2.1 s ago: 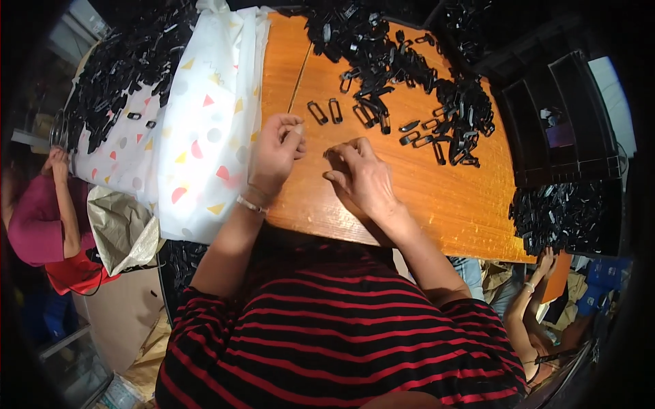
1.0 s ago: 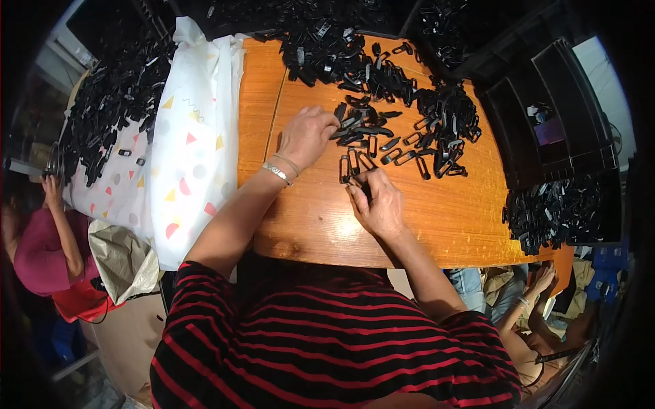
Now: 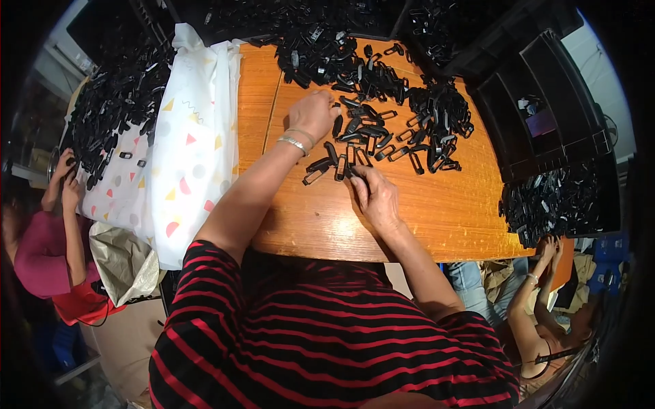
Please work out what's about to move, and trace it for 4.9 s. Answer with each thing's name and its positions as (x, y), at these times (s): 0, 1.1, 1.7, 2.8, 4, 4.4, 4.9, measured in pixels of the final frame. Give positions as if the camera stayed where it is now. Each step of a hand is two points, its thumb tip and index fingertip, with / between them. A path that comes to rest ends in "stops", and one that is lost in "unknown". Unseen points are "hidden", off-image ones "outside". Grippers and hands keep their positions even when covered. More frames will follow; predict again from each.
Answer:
black plastic buckle frame: (354, 174) (347, 189) (354, 141) (319, 180) hidden hidden hidden
black plastic buckle insert: hidden (315, 114) (334, 132) (317, 177) hidden hidden hidden
black plastic buckle frame: hidden hidden hidden hidden (368, 153) (351, 147) (351, 149)
left hand: (335, 107)/(330, 100) (315, 116)/(308, 111) (332, 137)/(335, 125) (320, 157)/(325, 174) (338, 139)/(337, 131) (338, 148)/(343, 138) (339, 153)/(342, 139)
right hand: (352, 178)/(357, 172) (355, 191)/(359, 184) (353, 153)/(358, 142) (316, 190)/(326, 172) (367, 165)/(370, 149) (354, 155)/(356, 139) (351, 160)/(355, 142)

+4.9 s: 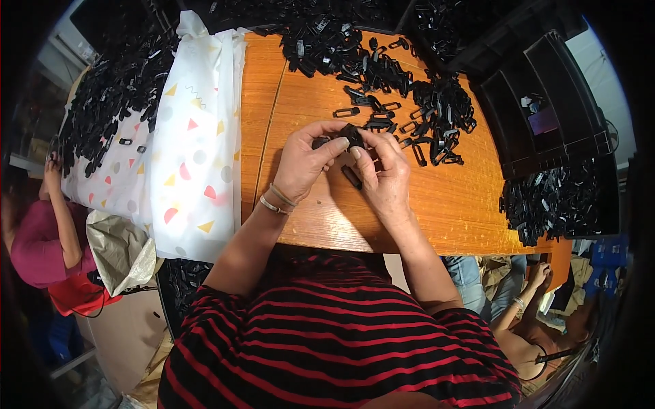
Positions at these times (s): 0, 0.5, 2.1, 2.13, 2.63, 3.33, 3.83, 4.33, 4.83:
black plastic buckle insert: (346, 134) (333, 163) hidden hidden hidden hidden hidden hidden hidden
black plastic buckle frame: (355, 138) (337, 166) hidden hidden hidden hidden hidden hidden hidden
black plastic buckle insert: hidden hidden hidden hidden (348, 113) (333, 120) (309, 122) (304, 155) hidden
black plastic buckle frame: hidden hidden (370, 167) (368, 168) (366, 118) (342, 132) (318, 125) (307, 158) hidden
left hand: (343, 141)/(346, 128) (329, 153)/(339, 152) (360, 103)/(359, 94) (359, 104)/(358, 94) (349, 120)/(350, 108) (332, 127)/(335, 115) (312, 132)/(312, 116) (297, 138)/(308, 152) (304, 75)/(305, 66)
right hand: (355, 148)/(359, 131) (328, 174)/(347, 148) (371, 175)/(380, 165) (371, 175)/(380, 166) (367, 128)/(375, 117) (344, 141)/(346, 125) (317, 135)/(318, 120) (293, 166)/(305, 149) (312, 100)/(324, 87)

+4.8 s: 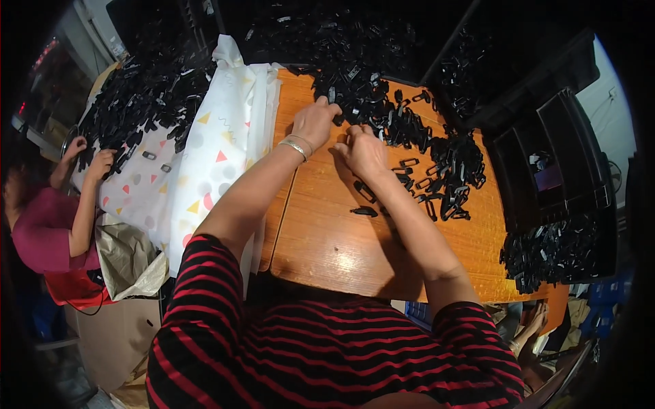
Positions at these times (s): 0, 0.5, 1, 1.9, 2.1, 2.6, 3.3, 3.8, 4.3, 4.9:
black plastic buckle frame: (349, 139) (353, 166) (360, 178) (356, 172) (354, 174) (337, 197) hidden hidden hidden hidden
black plastic buckle insert: hidden (339, 140) (332, 160) (345, 169) (343, 171) (330, 192) hidden hidden hidden hidden
black plastic buckle insert: hidden (341, 132) (339, 143) (341, 143) (341, 143) (341, 143) (341, 143) (341, 143) (352, 146) (356, 169)
black plastic buckle frame: hidden hidden hidden hidden hidden hidden (360, 209) (358, 212) (377, 198) (365, 172)
left hand: (331, 121)/(334, 113) (332, 135)/(332, 131) (333, 156)/(331, 147) (341, 173)/(345, 166) (337, 176)/(342, 166) (327, 189)/(333, 186) (207, 280)/(209, 293) (312, 174)/(315, 163) (347, 153)/(350, 145) (350, 172)/(355, 163)
right hand: (337, 148)/(349, 136) (359, 171)/(361, 166) (361, 185)/(366, 173) (355, 178)/(361, 169) (351, 181)/(356, 171) (333, 203)/(345, 184) (353, 223)/(362, 212) (363, 233)/(368, 227) (376, 203)/(385, 193) (364, 181)/(370, 169)

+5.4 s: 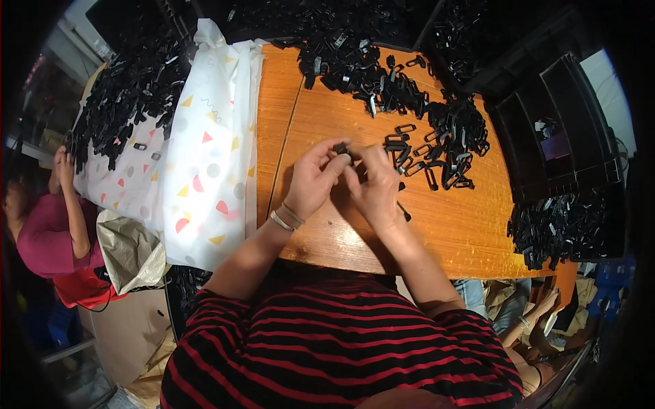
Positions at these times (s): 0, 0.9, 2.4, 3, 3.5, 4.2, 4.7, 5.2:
black plastic buckle insert: hidden hidden (340, 127) (339, 131) (327, 143) (335, 157) (335, 155) (324, 153)
black plastic buckle frame: hidden hidden (350, 154) (354, 163) (348, 151) (353, 152) (353, 149) (336, 159)
left hand: (342, 154)/(348, 146) (353, 78)/(353, 68) (329, 134)/(331, 127) (336, 136)/(329, 128) (339, 151)/(331, 139) (336, 164)/(337, 153) (335, 161)/(338, 152) (327, 158)/(337, 150)
right hand: (347, 165)/(353, 148) (365, 109)/(369, 97) (374, 149)/(376, 144) (361, 164)/(362, 152) (346, 157)/(354, 152) (362, 141)/(361, 149) (368, 139)/(367, 146) (346, 164)/(346, 160)

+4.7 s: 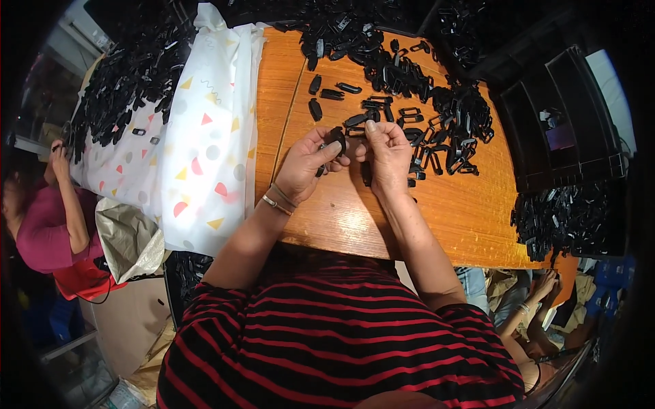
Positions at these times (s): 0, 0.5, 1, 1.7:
black plastic buckle insert: (337, 138) (326, 136) (336, 134) (331, 166)
black plastic buckle frame: (356, 132) (339, 143) (345, 137) (335, 169)
left hand: (337, 144)/(340, 135) (329, 141)/(339, 133) (330, 140)/(337, 129) (326, 153)/(335, 164)
right hand: (371, 122)/(370, 129) (349, 148)/(349, 143) (346, 147)/(350, 135) (325, 173)/(343, 147)

